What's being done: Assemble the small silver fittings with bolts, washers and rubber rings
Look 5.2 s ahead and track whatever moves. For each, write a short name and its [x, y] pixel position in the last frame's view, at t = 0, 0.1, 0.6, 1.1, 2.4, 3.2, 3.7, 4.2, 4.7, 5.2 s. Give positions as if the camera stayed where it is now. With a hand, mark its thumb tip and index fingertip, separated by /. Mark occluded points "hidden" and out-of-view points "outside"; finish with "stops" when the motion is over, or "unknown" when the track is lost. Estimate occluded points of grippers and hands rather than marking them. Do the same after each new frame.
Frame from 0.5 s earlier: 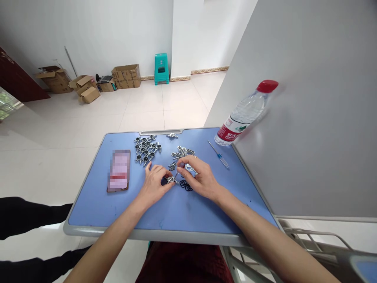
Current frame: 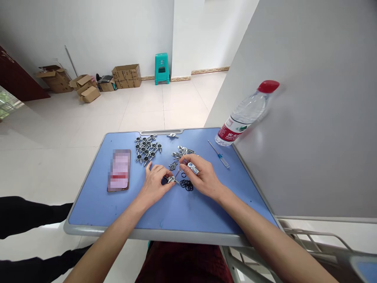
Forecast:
right hand: [182, 165]/[180, 166] [182, 164]/[180, 165] [181, 168]/[176, 167] [175, 172]/[171, 174] [176, 169]/[173, 168] [171, 174]/[163, 174] [170, 170]/[168, 169] [168, 175]/[163, 177] [170, 171]/[166, 170] [169, 171]/[168, 172]

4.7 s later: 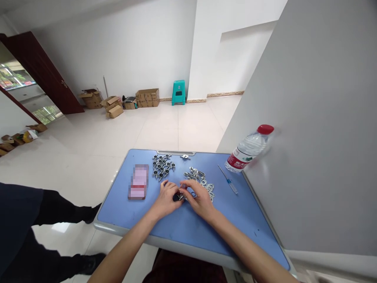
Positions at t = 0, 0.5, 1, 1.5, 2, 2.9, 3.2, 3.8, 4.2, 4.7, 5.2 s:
silver fitting with cover plate: [180, 197] [180, 196] [181, 197] [182, 197] [181, 197] [181, 196] [180, 197] [184, 160] stops
thin metal key tool: hidden hidden [189, 190] [188, 191] hidden hidden [185, 190] [205, 174] stops
silver fitting with black center: hidden hidden hidden hidden hidden hidden hidden hidden hidden [160, 176] [164, 188]
left hand: [182, 198]/[182, 196] [182, 197]/[183, 195] [181, 198]/[182, 197] [181, 197]/[182, 197] [182, 197]/[182, 197] [180, 197]/[182, 197] [180, 197]/[181, 197] [182, 162]/[184, 161] [181, 162]/[184, 158] [160, 179]/[163, 175] [162, 188]/[162, 188]
right hand: [183, 188]/[180, 186] [182, 187]/[181, 188] [191, 184]/[191, 185] [189, 187]/[187, 187] [187, 187]/[186, 187] [185, 188]/[183, 189] [187, 187]/[186, 187] [205, 172]/[205, 171] stops

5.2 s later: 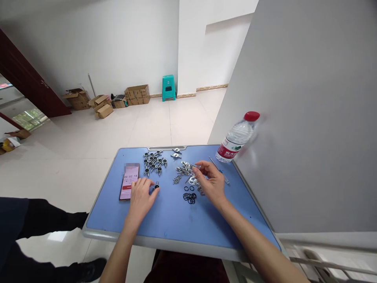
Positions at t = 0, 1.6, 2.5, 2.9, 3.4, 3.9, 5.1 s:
silver fitting with black center: [156, 186] [171, 193] stops
small silver insert: hidden hidden hidden hidden [195, 168] [173, 193] [173, 193]
left hand: [155, 187]/[155, 186] [172, 199]/[174, 193] [173, 197]/[174, 192] [173, 197]/[174, 192] [171, 197]/[173, 194] stops

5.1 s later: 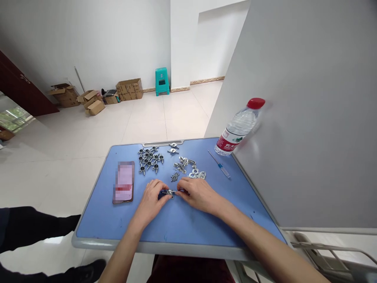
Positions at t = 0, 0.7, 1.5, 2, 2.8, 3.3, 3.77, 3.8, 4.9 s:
black rubber ring: [185, 185] [185, 185] [185, 185] [185, 185] [184, 184] [178, 182] [172, 188] [171, 189] [170, 192]
left hand: [169, 195]/[169, 193] [169, 195]/[170, 193] [169, 194]/[171, 192] [168, 195]/[170, 191] [164, 195]/[171, 191] [163, 191]/[168, 189] [167, 195]/[170, 192] stops
right hand: [178, 191]/[179, 192] [183, 185]/[178, 187] [197, 176]/[193, 180] [186, 184]/[185, 183] [189, 183]/[187, 185] [180, 180]/[180, 185] [175, 185]/[173, 188] [175, 186]/[173, 189] [186, 185]/[183, 189]

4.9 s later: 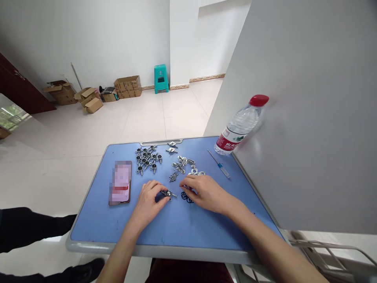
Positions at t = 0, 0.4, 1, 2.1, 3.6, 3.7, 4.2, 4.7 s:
flat silver washer plate: hidden hidden hidden [200, 181] [167, 193] [167, 194] [167, 202] hidden
left hand: [167, 196]/[169, 193] [167, 195]/[169, 194] [166, 196]/[169, 194] [160, 191]/[164, 190] [168, 194]/[168, 203] [167, 194]/[167, 204] [167, 200]/[161, 213] [167, 202]/[167, 188]
right hand: [185, 186]/[182, 190] [181, 196]/[179, 199] [191, 177]/[188, 181] [206, 192]/[200, 185] [168, 192]/[170, 200] [169, 194]/[169, 201] [177, 200]/[167, 203] [180, 185]/[176, 187]

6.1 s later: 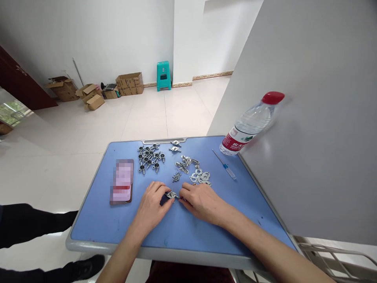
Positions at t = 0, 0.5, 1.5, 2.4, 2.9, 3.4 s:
right hand: [182, 198]/[185, 200] [182, 199]/[183, 202] [183, 200]/[184, 205] [183, 201]/[184, 207] [189, 181]/[185, 183] [184, 179]/[180, 181]

